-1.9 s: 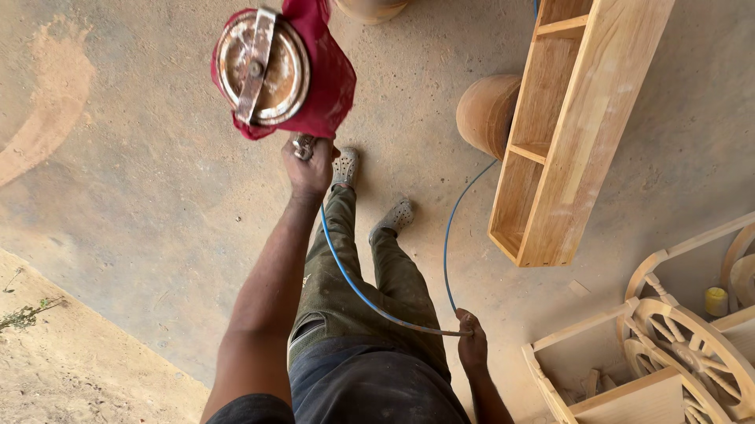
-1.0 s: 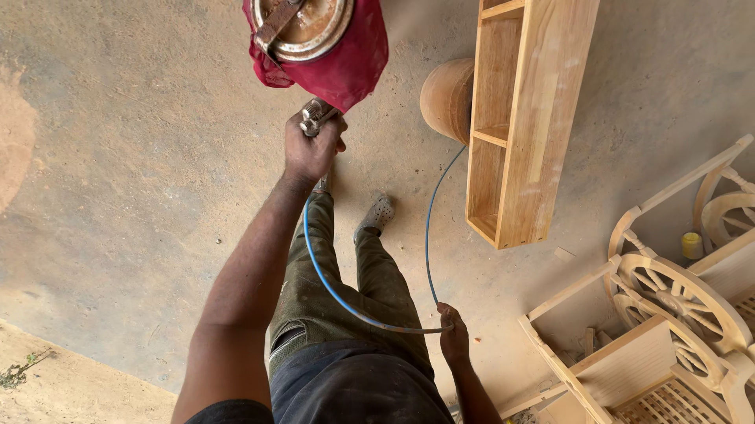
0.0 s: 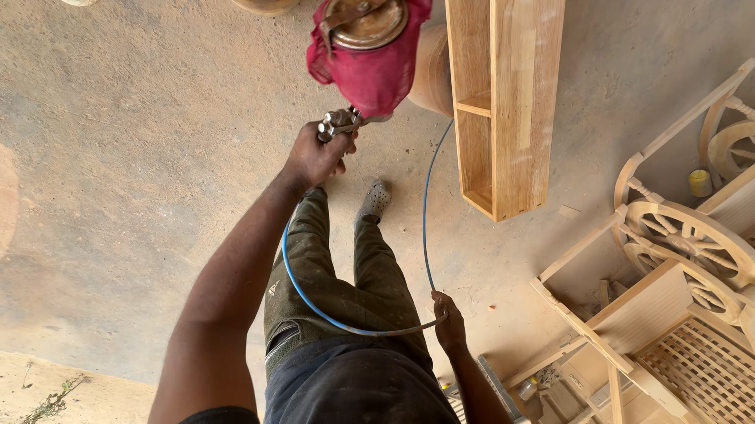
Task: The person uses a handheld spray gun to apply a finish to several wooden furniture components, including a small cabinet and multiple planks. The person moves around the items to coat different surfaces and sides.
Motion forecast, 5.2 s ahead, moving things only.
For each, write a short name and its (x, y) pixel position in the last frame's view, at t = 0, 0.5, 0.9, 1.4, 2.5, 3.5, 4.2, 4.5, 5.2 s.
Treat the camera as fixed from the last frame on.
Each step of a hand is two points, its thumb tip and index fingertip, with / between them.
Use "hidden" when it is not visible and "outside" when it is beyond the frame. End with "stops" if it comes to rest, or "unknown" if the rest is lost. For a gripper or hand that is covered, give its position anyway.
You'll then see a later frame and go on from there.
spray gun with red cloth-wrapped cup: (366, 66) (409, 53) (410, 64) (472, 53) (344, 38) (360, 9) (316, 9) outside (442, 163)
blue air hose: (401, 332) (405, 326) (406, 335) (421, 338) (416, 329) (419, 318) (388, 311) (373, 301) (388, 286)
left hand: (344, 139)/(352, 138) (382, 105)/(386, 109) (381, 123)/(385, 130) (427, 101)/(424, 111) (338, 89)/(346, 84) (349, 50)/(357, 51) (317, 92)/(329, 91) (323, 85)/(331, 88) (385, 207)/(387, 205)
right hand: (440, 297)/(434, 292) (445, 302)/(437, 298) (445, 304)/(439, 300) (452, 312)/(445, 308) (448, 302)/(441, 298) (449, 299)/(440, 295) (435, 286)/(430, 280) (423, 290)/(421, 284) (436, 287)/(426, 281)

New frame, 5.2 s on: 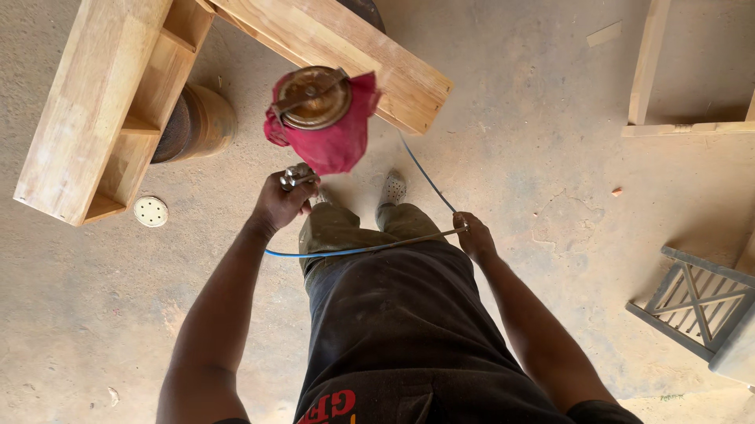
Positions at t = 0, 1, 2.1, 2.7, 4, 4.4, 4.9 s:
spray gun with red cloth-wrapped cup: (321, 127) (126, 35) (149, 17) outside outside outside outside
blue air hose: (420, 239) (401, 231) (398, 233) (397, 232) (401, 230) (389, 209) (377, 192)
left hand: (307, 186)/(316, 183) (175, 95)/(187, 101) (188, 84)/(201, 91) (158, 52)/(171, 61) (150, 7)/(167, 24) outside/(81, 9) (45, 117)/(76, 127)
right hand: (456, 212)/(457, 213) (438, 210)/(441, 212) (434, 212)/(434, 215) (431, 214)/(434, 216) (434, 209)/(436, 211) (420, 192)/(424, 196) (406, 164)/(410, 165)

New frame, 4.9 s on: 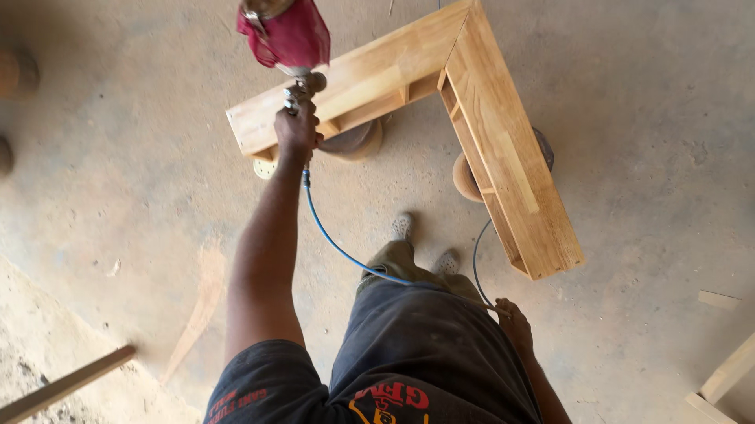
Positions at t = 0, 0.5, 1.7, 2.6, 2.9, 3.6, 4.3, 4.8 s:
spray gun with red cloth-wrapped cup: (290, 49) (193, 93) (362, 50) (195, 151) (259, 131) (324, 97) (157, 132) (256, 63)
blue air hose: (455, 296) (395, 270) (479, 284) (455, 266) (463, 267) (472, 267) (414, 250) (434, 277)
left hand: (308, 93)/(315, 109) (228, 132)/(238, 145) (366, 96)/(368, 107) (230, 195)/(238, 202) (279, 181)/(285, 188) (331, 149)/(336, 162) (192, 165)/(200, 174) (266, 104)/(271, 114)
right hand: (499, 296)/(498, 297) (487, 265)/(487, 274) (512, 276)/(509, 285) (491, 248)/(492, 259) (498, 251)/(500, 262) (506, 255)/(506, 260) (456, 234)/(460, 247) (467, 274)/(472, 282)

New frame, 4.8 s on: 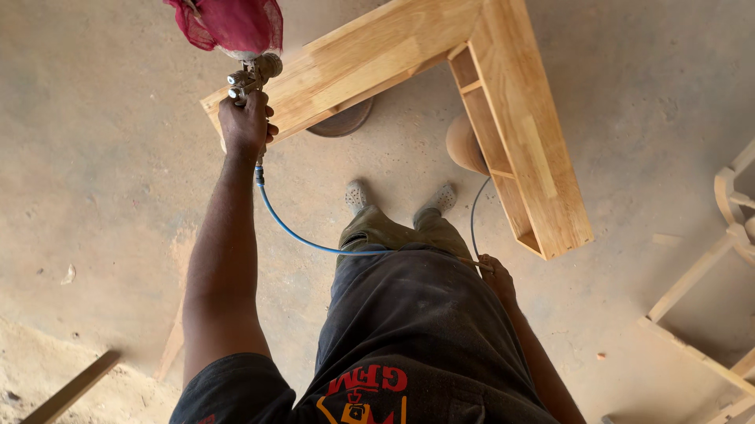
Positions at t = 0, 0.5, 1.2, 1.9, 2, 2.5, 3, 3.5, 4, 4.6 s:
spray gun with red cloth-wrapped cup: (241, 38) outside (322, 2) (144, 168) (162, 178) (172, 241) (171, 198) (137, 193) (156, 181) (140, 169)
blue air hose: (446, 256) (465, 270) (457, 253) (439, 249) (441, 248) (452, 272) (420, 291) stops
left hand: (260, 93)/(266, 103) outside/(414, 20) (325, 57)/(327, 76) (196, 206)/(207, 208) (213, 217)/(225, 220) (229, 261)/(235, 252) (205, 224)/(218, 225) (172, 228)/(184, 219) (185, 207)/(197, 208) (166, 192)/(179, 192)
right hand: (481, 252)/(481, 256) (504, 274)/(497, 278) (498, 254)/(491, 257) (471, 234)/(472, 241) (475, 235)/(476, 242) (484, 259)/(486, 265) (450, 289)/(455, 297) (440, 271)/(450, 277) (438, 273)/(451, 280) (431, 270)/(448, 275)

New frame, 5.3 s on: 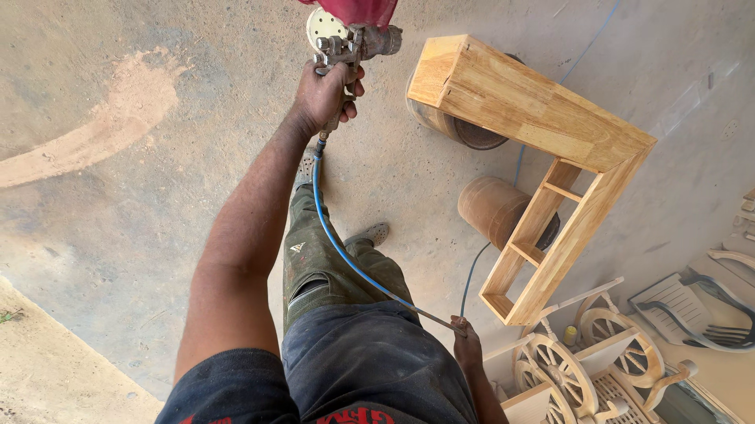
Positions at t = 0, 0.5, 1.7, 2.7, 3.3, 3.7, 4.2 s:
spray gun with red cloth-wrapped cup: (349, 31) (331, 41) (382, 121) (555, 238) (505, 322) (506, 346) (550, 315)
blue air hose: (429, 316) (426, 322) (376, 319) (393, 355) (413, 379) (448, 386) (508, 380)
left hand: (352, 70)/(361, 77) (338, 86)/(342, 96) (354, 175)/(350, 173) (506, 265)/(497, 261) (476, 343)/(469, 336) (481, 370)/(473, 362) (524, 343)/(519, 331)
right hand: (461, 311)/(452, 314) (461, 320)/(452, 321) (409, 327)/(402, 322) (422, 378)/(409, 365) (441, 396)/(427, 381) (474, 395)/(464, 384) (534, 386)/(529, 378)

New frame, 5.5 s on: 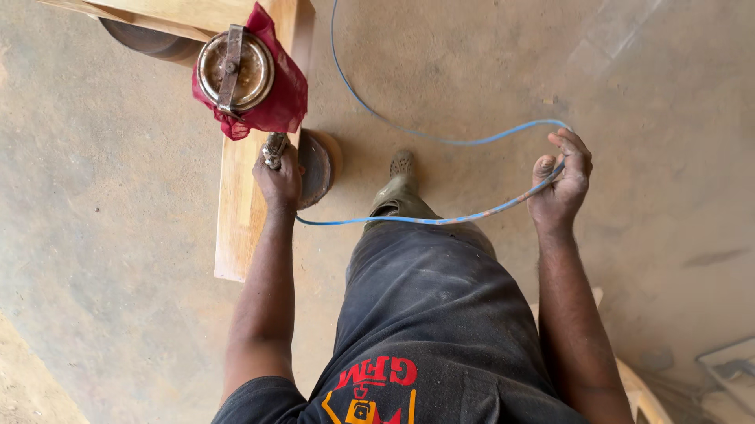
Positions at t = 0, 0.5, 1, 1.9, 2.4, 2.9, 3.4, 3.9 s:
spray gun with red cloth-wrapped cup: (255, 90) (280, 124) (292, 224) outside outside outside outside outside
blue air hose: (510, 204) (521, 44) outside outside outside outside outside outside
left hand: (285, 146)/(290, 150) (320, 156)/(319, 156) (348, 195)/(348, 195) outside outside outside outside outside
right hand: (542, 151)/(553, 138) outside outside outside outside outside outside outside

